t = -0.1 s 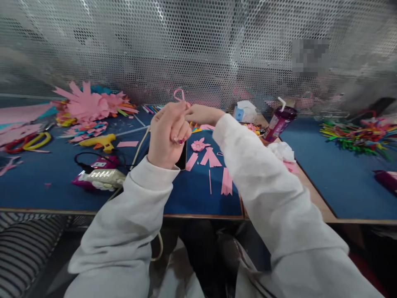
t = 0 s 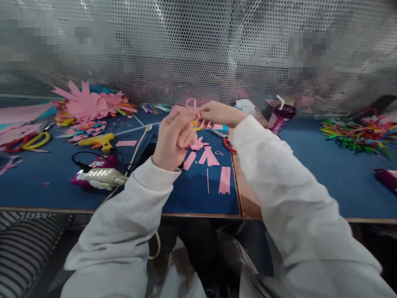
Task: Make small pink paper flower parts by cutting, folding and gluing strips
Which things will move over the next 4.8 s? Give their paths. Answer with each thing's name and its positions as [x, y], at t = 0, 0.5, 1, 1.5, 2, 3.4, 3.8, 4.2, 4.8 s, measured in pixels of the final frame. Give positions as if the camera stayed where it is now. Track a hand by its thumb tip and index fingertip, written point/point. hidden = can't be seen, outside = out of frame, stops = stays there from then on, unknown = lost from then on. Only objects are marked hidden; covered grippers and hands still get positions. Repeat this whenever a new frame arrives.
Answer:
thin pink paper strip loop: [191, 104] [235, 161] [235, 165] stops
left hand: [198, 113]/[191, 125] [238, 161]/[230, 167] [240, 169]/[232, 174] [236, 166]/[229, 172] [233, 162]/[227, 169] [233, 167]/[229, 172] stops
right hand: [192, 119]/[196, 125] [241, 161]/[234, 160] [239, 167]/[238, 168] [239, 164]/[239, 166] [239, 171]/[238, 169] stops

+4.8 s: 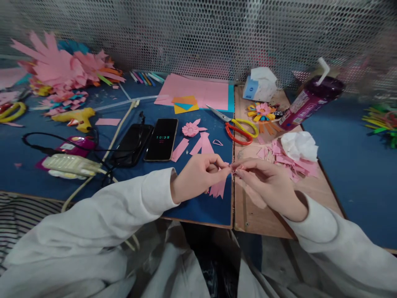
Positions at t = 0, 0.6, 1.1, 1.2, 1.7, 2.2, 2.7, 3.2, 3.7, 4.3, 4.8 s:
right hand: [238, 174]/[236, 173] [238, 173]/[236, 173] [238, 173]/[239, 175] [237, 173]/[239, 176] [239, 172]/[241, 175] [237, 173]/[238, 177] [236, 172]/[236, 177] [237, 173]/[236, 177] [235, 172]/[236, 177] [246, 170]/[240, 162] [245, 169]/[237, 167]

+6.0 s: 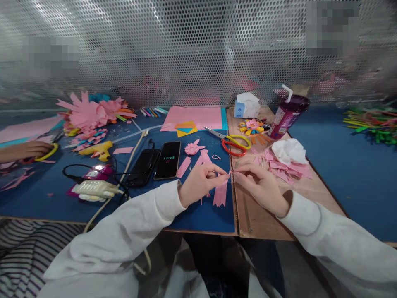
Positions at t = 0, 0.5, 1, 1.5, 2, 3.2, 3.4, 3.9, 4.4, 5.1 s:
thin pink paper strip loop: [231, 174] [230, 175] [230, 175] [230, 173] [231, 176] [239, 214] [239, 216] [240, 216] [239, 206] [239, 207]
left hand: [228, 177]/[226, 178] [228, 177]/[226, 179] [230, 179]/[226, 180] [229, 175]/[227, 177] [230, 177]/[227, 178] [237, 213]/[235, 220] [236, 212]/[233, 223] [232, 211]/[234, 220] [231, 207]/[237, 207] [231, 210]/[237, 211]
right hand: [235, 174]/[233, 175] [232, 175]/[230, 177] [233, 176]/[231, 179] [233, 177]/[231, 177] [235, 177]/[233, 178] [249, 218]/[240, 218] [248, 217]/[239, 221] [249, 217]/[242, 218] [245, 209]/[241, 204] [248, 206]/[242, 206]

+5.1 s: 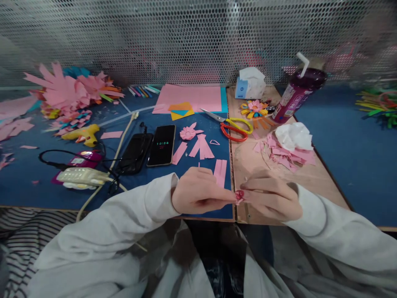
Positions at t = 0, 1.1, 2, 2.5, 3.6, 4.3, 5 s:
thin pink paper strip loop: [239, 199] [240, 205] [241, 209] [243, 210] [244, 213] [236, 180] [235, 184]
left hand: [229, 201]/[236, 202] [229, 206]/[235, 206] [229, 208]/[235, 207] [232, 210]/[236, 208] [229, 210]/[235, 223] [231, 182]/[233, 182] [231, 185]/[234, 188]
right hand: [248, 197]/[242, 198] [253, 201]/[241, 199] [253, 201]/[239, 199] [254, 200]/[240, 200] [250, 206]/[240, 202] [237, 184]/[239, 173] [239, 184]/[238, 178]

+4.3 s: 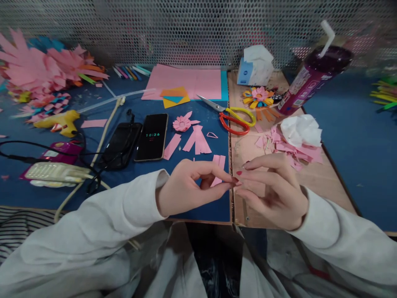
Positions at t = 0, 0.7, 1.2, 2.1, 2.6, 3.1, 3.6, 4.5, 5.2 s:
thin pink paper strip loop: [236, 184] [235, 188] [235, 185] [232, 174] [232, 171] [232, 178] [232, 176] [231, 175] [230, 170]
left hand: [230, 185]/[232, 185] [230, 188]/[233, 191] [233, 193]/[236, 184] [236, 176]/[233, 180] [234, 175]/[232, 178] [233, 181]/[233, 185] [236, 179]/[232, 182] [236, 177]/[230, 182] [233, 172]/[228, 175]
right hand: [237, 189]/[241, 177] [240, 189]/[239, 184] [241, 188]/[237, 186] [234, 173]/[233, 173] [245, 158]/[230, 161] [237, 175]/[233, 175] [235, 174]/[235, 177] [233, 170]/[232, 174] [235, 165]/[230, 163]

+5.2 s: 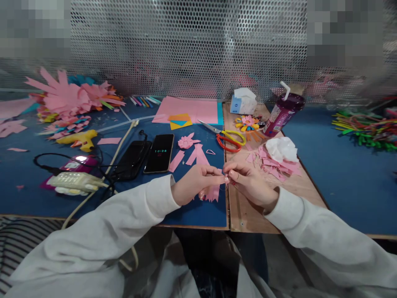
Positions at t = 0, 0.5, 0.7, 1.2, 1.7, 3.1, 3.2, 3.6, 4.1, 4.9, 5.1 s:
thin pink paper strip loop: [226, 178] [225, 177] [224, 177] [230, 178] [226, 175] [226, 178] [226, 179] [227, 178] [226, 167] stops
left hand: [228, 179]/[224, 183] [225, 179]/[221, 185] [224, 180]/[221, 184] [227, 181]/[230, 187] [227, 178]/[229, 180] [227, 184]/[228, 189] [228, 185]/[228, 189] [229, 186]/[228, 190] [226, 175]/[228, 177] [227, 178]/[229, 181] [226, 178]/[227, 185]
right hand: [230, 173]/[226, 172] [227, 175]/[228, 177] [227, 180]/[224, 179] [237, 183]/[234, 189] [236, 185]/[225, 181] [227, 172]/[219, 178] [226, 172]/[219, 179] [227, 172]/[218, 180] [232, 163]/[225, 164] [228, 165]/[223, 167] [228, 165]/[224, 170]

